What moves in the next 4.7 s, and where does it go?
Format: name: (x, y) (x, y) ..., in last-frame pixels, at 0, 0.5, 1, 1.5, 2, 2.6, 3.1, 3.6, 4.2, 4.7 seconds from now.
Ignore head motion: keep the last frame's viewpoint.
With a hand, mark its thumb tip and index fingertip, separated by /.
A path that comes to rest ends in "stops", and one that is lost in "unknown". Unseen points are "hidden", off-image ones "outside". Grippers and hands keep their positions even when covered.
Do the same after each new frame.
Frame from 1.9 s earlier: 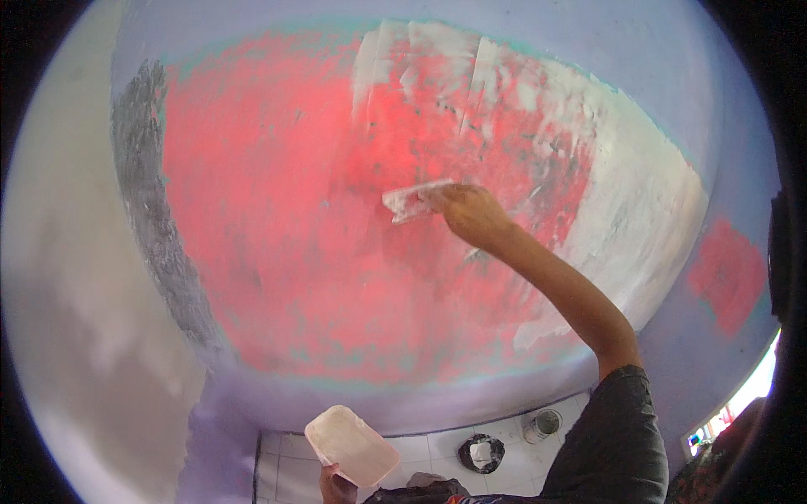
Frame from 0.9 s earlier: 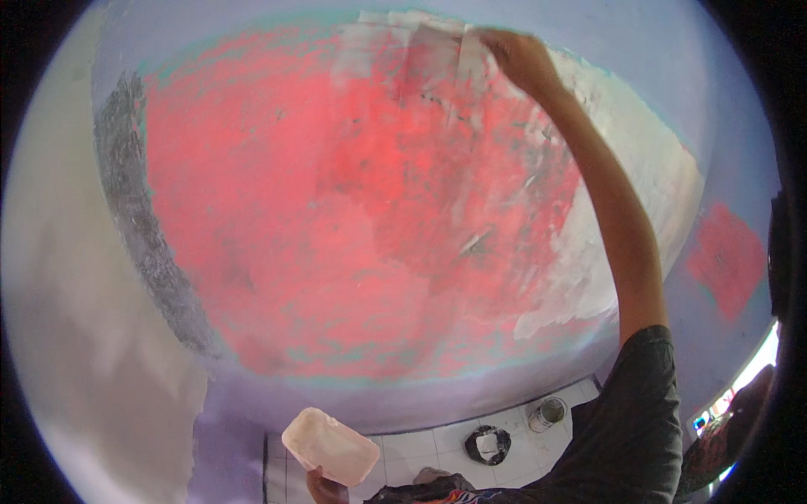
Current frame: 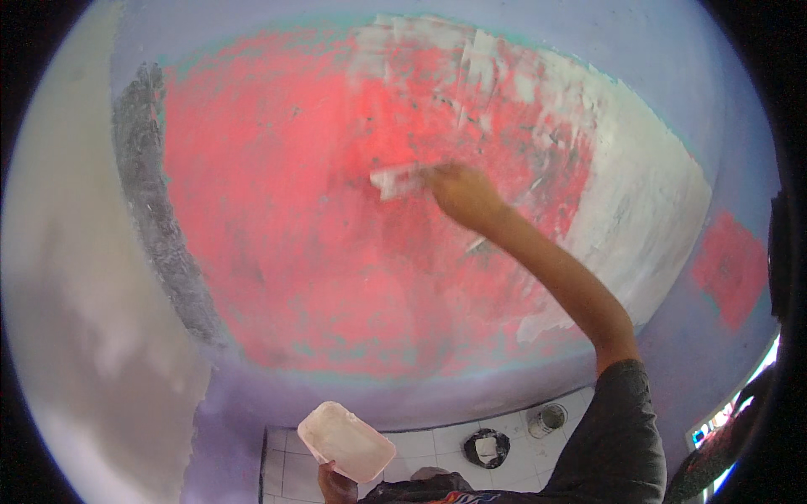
red putty scraper: (403, 181) (443, 161) (490, 83) (419, 386) (410, 397) (410, 385) (470, 277) (568, 268) (446, 258) (391, 246)
rectangular plastic putty tub: (347, 441) (346, 443) (344, 440) (365, 418) (329, 423) (309, 425) (312, 432) (304, 436) (284, 426) (283, 442)
left hand: (329, 459)/(335, 445) (333, 461)/(338, 446) (327, 458)/(333, 444) (348, 438)/(344, 414) (298, 435)/(316, 417) (281, 435)/(296, 420) (283, 444)/(300, 425) (271, 444)/(294, 423) (254, 441)/(275, 419) (259, 458)/(272, 439)
right hand: (438, 185)/(421, 173) (477, 174)/(461, 160) (523, 98)/(514, 88) (430, 383)/(425, 376) (421, 397)/(424, 388) (417, 394)/(421, 384) (457, 303)/(472, 276) (555, 294)/(565, 279) (454, 302)/(460, 269) (391, 278)/(389, 246)

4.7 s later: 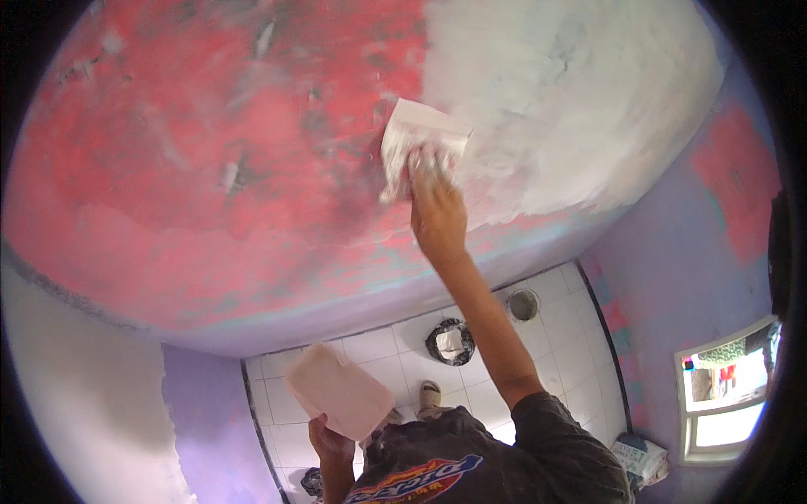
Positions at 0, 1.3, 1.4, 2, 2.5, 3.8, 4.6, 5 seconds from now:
red putty scraper: (419, 161) (407, 194) (427, 176) (477, 82) (520, 92) (449, 182) (528, 75) (458, 172)
rectangular plastic putty tub: (339, 392) (316, 379) (315, 381) (310, 373) (317, 378) (326, 373) (322, 382) (334, 370)
left hand: (323, 418)/(326, 390) (296, 401)/(305, 374) (297, 403)/(305, 376) (292, 398)/(299, 367) (298, 401)/(304, 372) (306, 399)/(312, 372) (304, 402)/(310, 373) (315, 395)/(322, 367)
right hand: (423, 197)/(417, 162) (442, 206)/(434, 179) (458, 197)/(453, 168) (487, 133)/(486, 93) (516, 133)/(512, 94) (466, 201)/(452, 176) (548, 113)/(534, 76) (486, 180)/(465, 152)

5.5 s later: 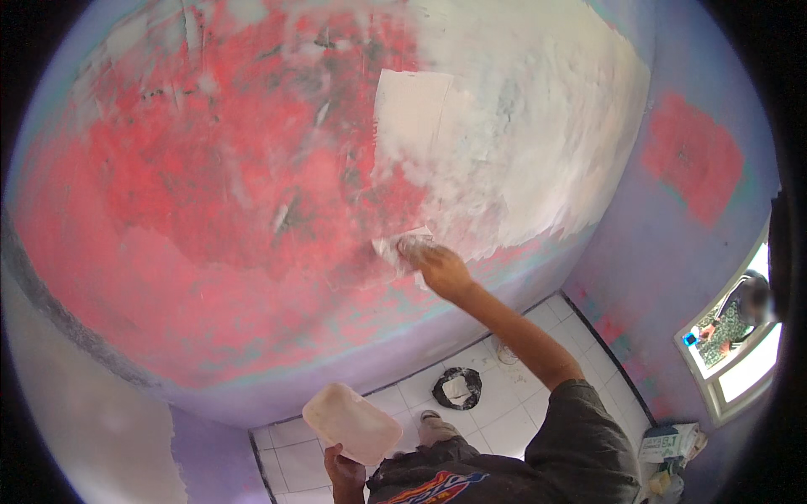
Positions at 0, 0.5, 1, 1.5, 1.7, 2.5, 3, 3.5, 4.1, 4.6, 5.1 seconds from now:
red putty scraper: (403, 251) (404, 263) (385, 241) (393, 205) (381, 169) (372, 97) (383, 27) (405, 9) outside outside (418, 118)
rectangular plastic putty tub: (352, 423) (349, 432) (345, 437) (345, 432) (345, 435) (355, 436) (379, 441) (378, 445) (357, 422) (342, 421) (343, 418)
left hand: (338, 446)/(341, 424) (338, 457)/(337, 432) (332, 462)/(332, 436) (332, 457)/(332, 431) (332, 457)/(334, 433) (349, 455)/(347, 436) (376, 471)/(364, 445) (376, 474)/(363, 448) (348, 451)/(342, 424) (332, 444)/(332, 421) (332, 436)/(333, 415)
right hand: (425, 248)/(406, 228) (427, 260)/(407, 244) (407, 236)/(386, 220) (406, 230)/(389, 211) (418, 182)/(394, 159) (398, 127)/(383, 103) (409, 63)/(389, 42) (433, 54)/(417, 38) (428, 20)/outside (434, 25)/(412, 9) (465, 124)/(436, 109)

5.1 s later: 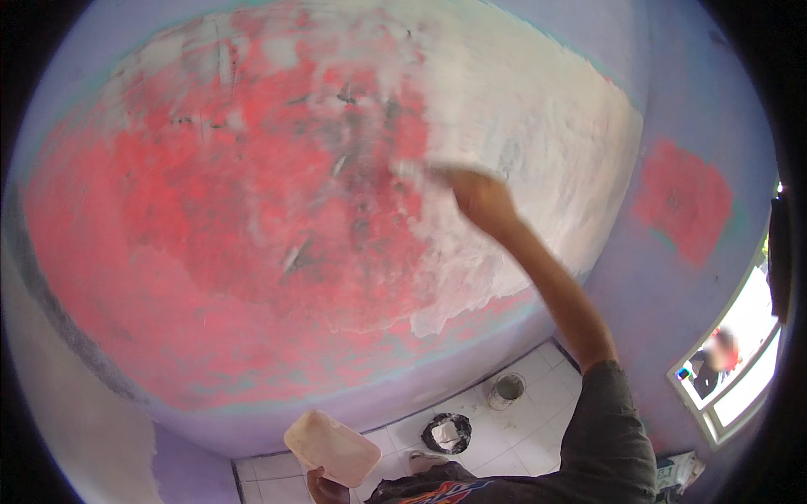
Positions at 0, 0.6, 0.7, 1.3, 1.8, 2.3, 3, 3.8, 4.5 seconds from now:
red putty scraper: (422, 173) (401, 259) (406, 215) (422, 212) (401, 198) (382, 197) (365, 278) (340, 196) (356, 250)
rectangular plastic putty tub: (332, 449) (334, 457) (331, 455) (334, 445) (328, 444) (326, 457) (329, 453) (342, 471) (340, 468)
left hand: (319, 465)/(322, 446) (321, 476)/(322, 455) (320, 476)/(320, 454) (322, 463)/(322, 445) (317, 464)/(316, 445) (316, 477)/(311, 458) (319, 476)/(317, 456) (331, 493)/(331, 472) (332, 493)/(328, 470)
right hand: (464, 181)/(439, 165) (431, 266)/(413, 248) (424, 247)/(408, 224) (438, 245)/(424, 222) (422, 230)/(406, 205) (394, 242)/(381, 218) (376, 299)/(367, 279) (363, 237)/(354, 203) (378, 282)/(365, 261)

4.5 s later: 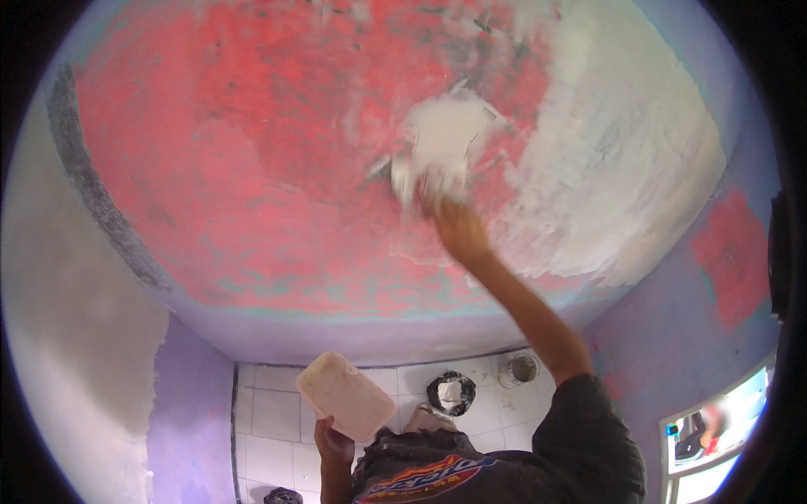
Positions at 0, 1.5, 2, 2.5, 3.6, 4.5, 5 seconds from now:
red putty scraper: (427, 184) (417, 154) (453, 138) (425, 125) (471, 214) (488, 64) (477, 45)
rectangular plastic putty tub: (345, 396) (337, 394) (347, 383) (346, 383) (353, 383) (337, 380) (339, 379)
left hand: (330, 419)/(333, 395) (322, 414)/(325, 390) (328, 403)/(334, 382) (330, 404)/(334, 381) (336, 401)/(342, 378) (320, 403)/(324, 380) (321, 401)/(328, 379)
right hand: (440, 221)/(434, 197) (428, 198)/(420, 165) (455, 188)/(449, 161) (433, 170)/(425, 141) (492, 234)/(480, 214) (503, 122)/(494, 97) (490, 93)/(472, 65)

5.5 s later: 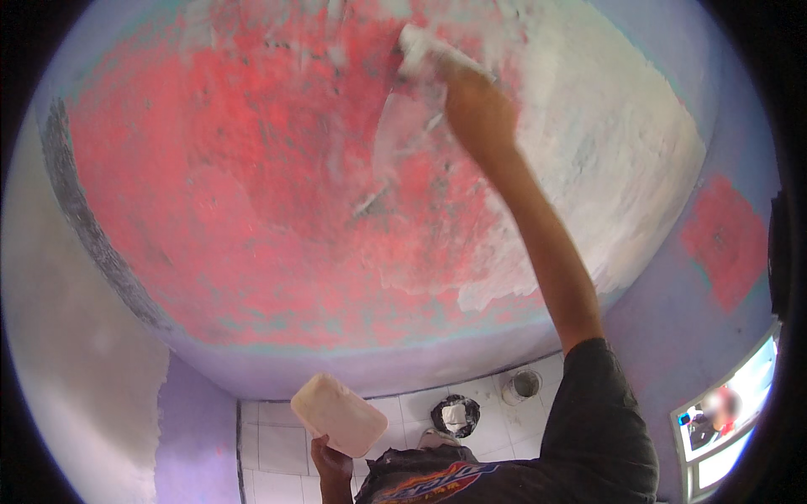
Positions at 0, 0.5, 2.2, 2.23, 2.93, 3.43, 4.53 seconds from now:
red putty scraper: (438, 57) (450, 25) (417, 239) (412, 238) (431, 3) (485, 7) (517, 27)
right hand: (445, 103)/(437, 83) (479, 70)/(461, 49) (430, 230)/(412, 207) (428, 255)/(408, 235) (465, 31)/(451, 16) (511, 47)/(501, 34) (545, 73)/(538, 42)

